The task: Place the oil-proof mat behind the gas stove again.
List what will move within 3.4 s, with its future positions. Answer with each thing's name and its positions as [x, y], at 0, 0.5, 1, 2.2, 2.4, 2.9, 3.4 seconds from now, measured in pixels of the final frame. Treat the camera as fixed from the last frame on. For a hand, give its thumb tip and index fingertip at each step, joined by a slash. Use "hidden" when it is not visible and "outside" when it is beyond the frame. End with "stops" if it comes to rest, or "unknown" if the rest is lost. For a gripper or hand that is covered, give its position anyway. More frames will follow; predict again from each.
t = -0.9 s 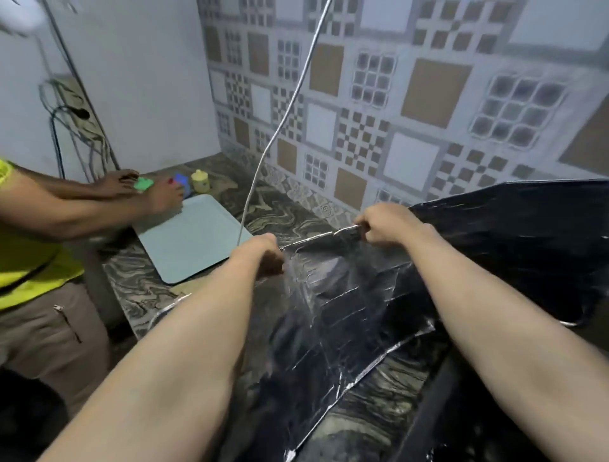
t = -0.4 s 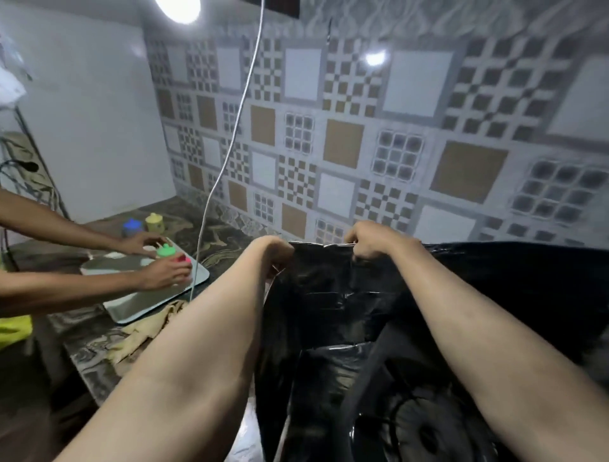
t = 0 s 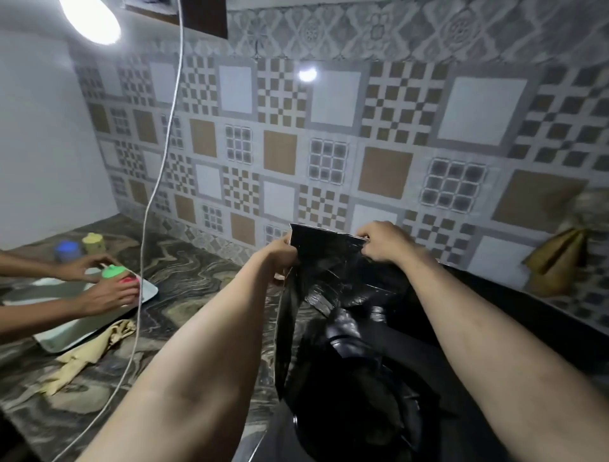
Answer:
black folding oil-proof mat: [381, 284] [447, 274] [436, 296] [464, 324] [466, 323] [460, 311] [466, 315]
left hand: [293, 262]/[302, 254] [337, 257]/[345, 251] [341, 270]/[340, 278] [335, 289]/[332, 282] [335, 287]/[330, 281] [333, 280]/[325, 275] [344, 278]/[334, 260]
right hand: [372, 249]/[363, 249] [429, 229]/[416, 229] [423, 269]/[415, 265] [480, 295]/[457, 274] [480, 292]/[456, 274] [469, 286]/[458, 260] [438, 292]/[423, 265]

